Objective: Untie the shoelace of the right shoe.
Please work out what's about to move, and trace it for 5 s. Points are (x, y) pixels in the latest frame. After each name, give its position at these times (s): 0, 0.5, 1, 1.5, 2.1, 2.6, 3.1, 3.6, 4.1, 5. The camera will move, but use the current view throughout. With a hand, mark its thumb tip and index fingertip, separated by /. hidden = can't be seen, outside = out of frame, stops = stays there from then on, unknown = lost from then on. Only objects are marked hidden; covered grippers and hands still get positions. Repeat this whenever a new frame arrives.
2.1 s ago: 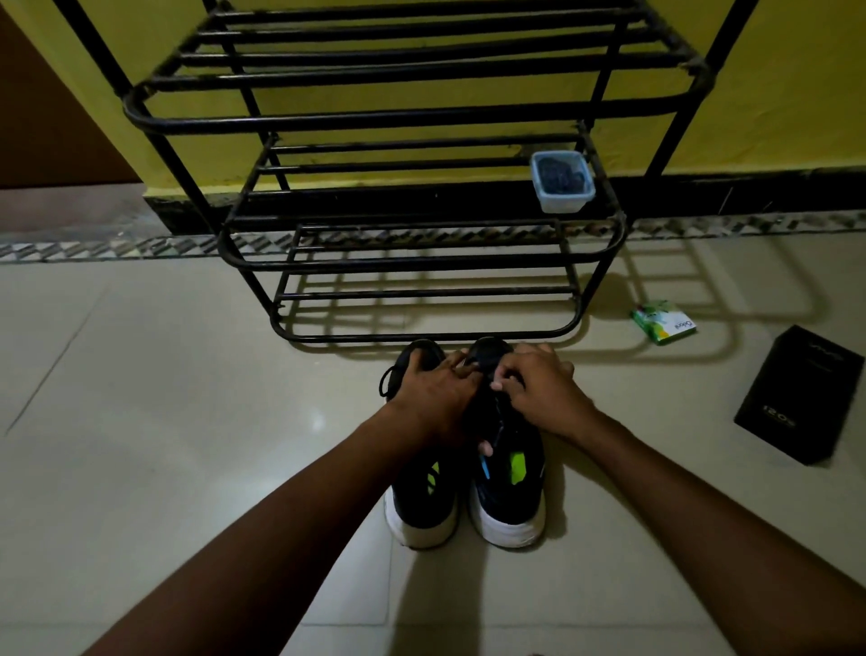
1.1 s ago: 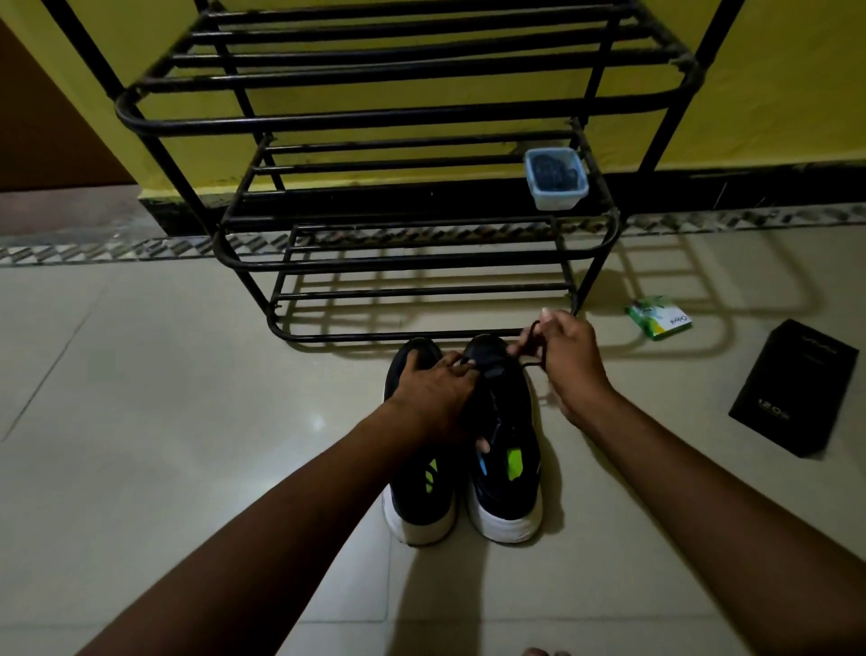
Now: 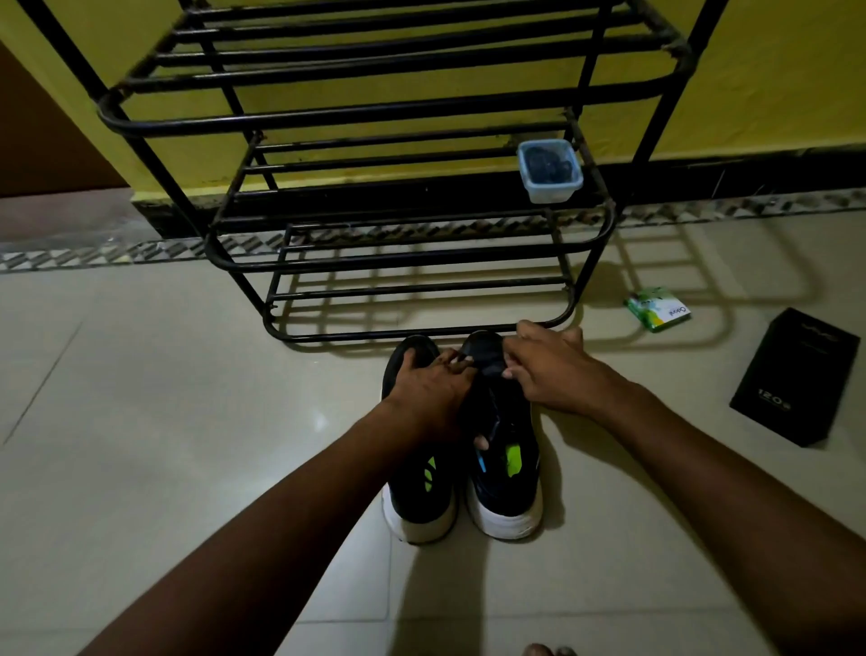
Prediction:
black sneaker with white sole: (502, 437) (501, 436) (502, 434) (502, 436) (499, 435) (499, 434) (498, 435) (500, 435) (499, 435) (518, 424)
black shoelace: (506, 372) (535, 355) (531, 380) (535, 384) (469, 351) (473, 345) (467, 334) (479, 362) (471, 322) (526, 330)
left hand: (484, 442)/(477, 364) (485, 442)/(476, 362) (473, 384)/(474, 364) (464, 342)/(478, 339) (462, 335)/(449, 347) (477, 328)/(478, 320) (474, 313)/(467, 337) (480, 361)/(457, 370) (480, 290)/(469, 316) (513, 310)/(520, 336)
right hand: (503, 364)/(509, 361) (552, 337)/(565, 344) (531, 392)/(526, 390) (518, 423)/(511, 402) (517, 430)/(512, 405) (517, 429)/(512, 404) (518, 429)/(513, 404) (517, 428)/(514, 402) (516, 427)/(515, 401) (542, 322)/(548, 304)

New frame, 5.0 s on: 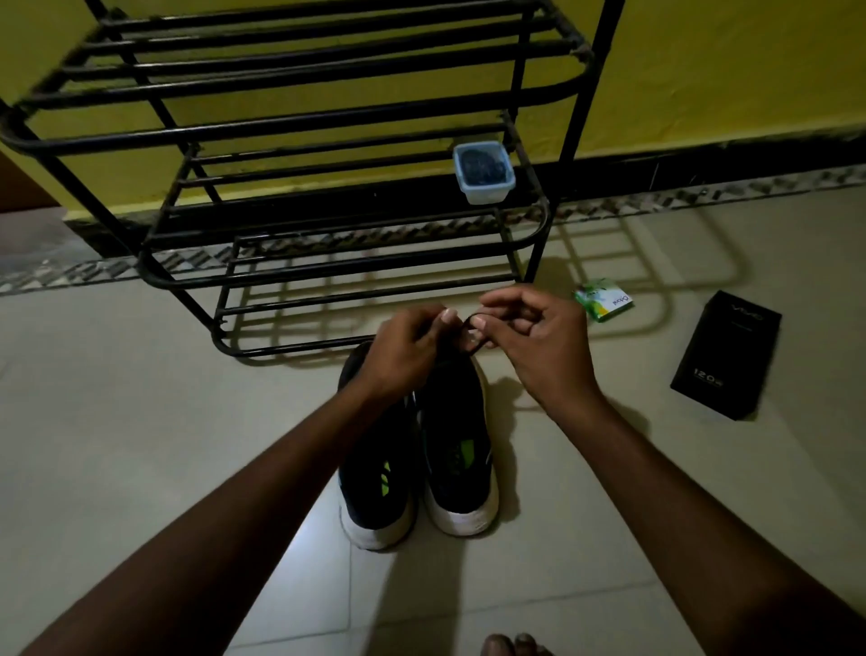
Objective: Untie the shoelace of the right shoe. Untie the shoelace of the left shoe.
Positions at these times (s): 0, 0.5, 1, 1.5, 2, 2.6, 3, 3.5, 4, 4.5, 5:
black shoelace: (464, 329) (537, 355) (602, 389) (594, 405) (603, 401) stops
black shoelace: hidden hidden hidden hidden hidden hidden hidden hidden (356, 420) (360, 419) (346, 406)
left hand: (453, 310)/(462, 335) (528, 318)/(554, 323) (588, 372)/(603, 357) (549, 393)/(564, 371) (568, 401)/(577, 378) (455, 416)/(458, 393) (462, 426)/(457, 397) (379, 430)/(382, 395) (347, 430)/(364, 411) (361, 423)/(361, 415) (339, 402)/(347, 395)
right hand: (479, 320)/(483, 302) (584, 337)/(580, 323) (643, 392)/(635, 380) (630, 416)/(622, 407) (629, 420)/(625, 397) (486, 411)/(496, 390) (486, 425)/(489, 410) (463, 411)/(466, 388) (384, 451)/(386, 416) (384, 442)/(388, 421) (380, 437)/(386, 425)

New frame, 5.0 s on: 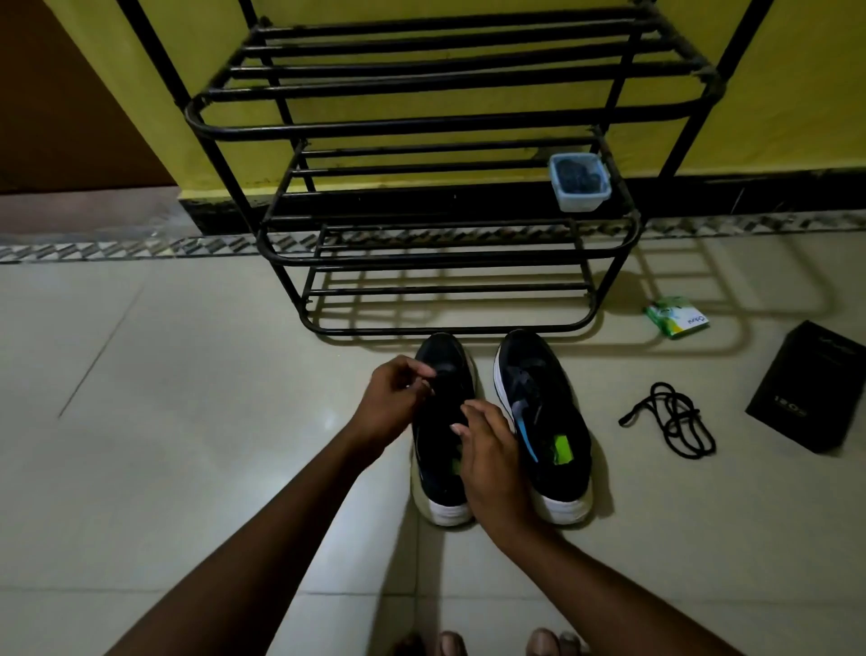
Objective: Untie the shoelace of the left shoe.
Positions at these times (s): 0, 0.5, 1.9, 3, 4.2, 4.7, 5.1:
black shoelace: (429, 388) (411, 386) (400, 405) (446, 400) (464, 404) (469, 397) (447, 397)
left hand: (423, 384)/(430, 378) (403, 372)/(408, 372) (410, 373)/(406, 384) (436, 434)/(427, 391) (440, 431)/(429, 391) (445, 410)/(437, 386) (452, 402)/(443, 386)
right hand: (461, 420)/(462, 411) (457, 428)/(461, 414) (463, 453)/(470, 420) (454, 396)/(454, 399) (459, 403)/(479, 408) (473, 420)/(474, 381) (470, 436)/(470, 409)

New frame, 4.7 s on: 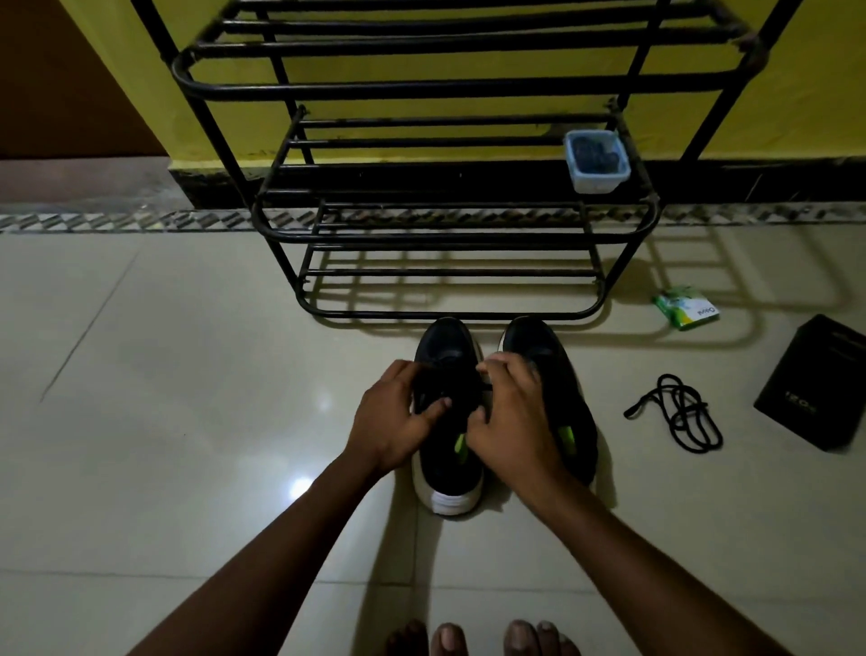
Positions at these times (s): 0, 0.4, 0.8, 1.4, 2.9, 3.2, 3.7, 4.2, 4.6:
black shoelace: (474, 385) (450, 385) (430, 384) (411, 383) (398, 399) (409, 400) (409, 400) (466, 371) (482, 359)
left hand: (448, 399)/(440, 373) (455, 390)/(446, 373) (427, 359)/(422, 364) (389, 319)/(407, 343) (406, 397)/(400, 390) (441, 439)/(434, 354) (448, 444)/(440, 363) (452, 446)/(443, 377) (454, 445)/(443, 379)
right hand: (477, 410)/(478, 369) (472, 426)/(474, 398) (467, 429)/(473, 404) (467, 454)/(475, 408) (462, 466)/(475, 414) (466, 441)/(475, 396) (461, 381)/(455, 360) (475, 367)/(466, 360) (489, 328)/(479, 339)

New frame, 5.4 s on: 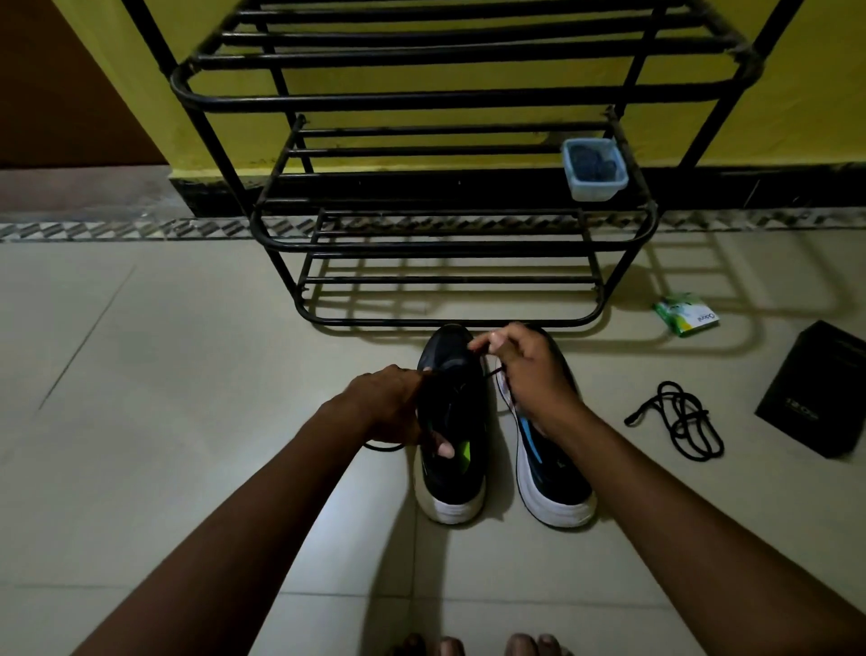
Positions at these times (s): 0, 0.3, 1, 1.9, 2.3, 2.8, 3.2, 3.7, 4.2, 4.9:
black shoelace: (489, 373) (457, 379) (492, 387) (444, 387) (451, 386) (422, 387) (417, 405) (415, 410) (417, 394) (408, 394)
left hand: (454, 457)/(443, 386) (453, 455)/(444, 379) (453, 454)/(442, 378) (454, 378)/(445, 371) (464, 399)/(452, 380) (429, 367)/(427, 363) (449, 351)/(441, 366) (456, 380)/(441, 370) (432, 315)/(430, 337) (426, 327)/(415, 349)
right hand: (495, 336)/(480, 350) (455, 383)/(469, 376) (490, 345)/(497, 361) (476, 434)/(475, 402) (470, 445)/(476, 401) (472, 451)/(476, 404) (475, 453)/(477, 404) (474, 458)/(478, 406) stops

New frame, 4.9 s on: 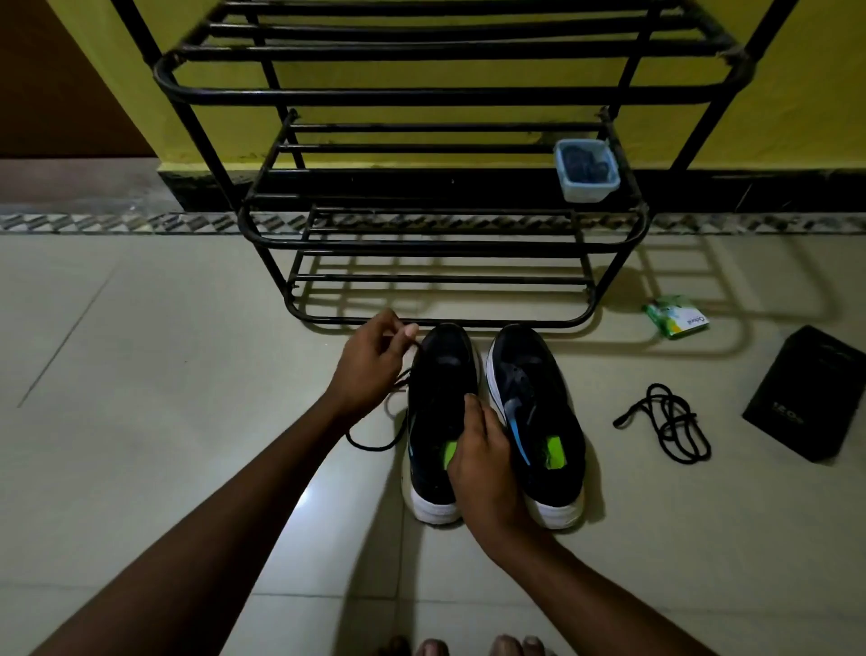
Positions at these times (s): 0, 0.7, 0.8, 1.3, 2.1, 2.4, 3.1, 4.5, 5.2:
black shoelace: (395, 395) (379, 436) (378, 437) (377, 436) (384, 435) (389, 435) (448, 372) (469, 375) (448, 384)
left hand: (415, 327)/(403, 349) (439, 449)/(429, 359) (441, 452)/(434, 363) (444, 449)/(430, 378) (445, 451)/(424, 378) (446, 452)/(423, 374) (440, 445)/(425, 374) (442, 449)/(425, 375) (436, 389)/(440, 375)
right hand: (460, 466)/(468, 411) (456, 393)/(444, 361) (456, 387)/(444, 371) (458, 381)/(447, 367) (468, 352)/(463, 355) (457, 376)/(472, 383) (461, 376)/(455, 363) (472, 365)/(487, 367) (451, 430)/(459, 399)

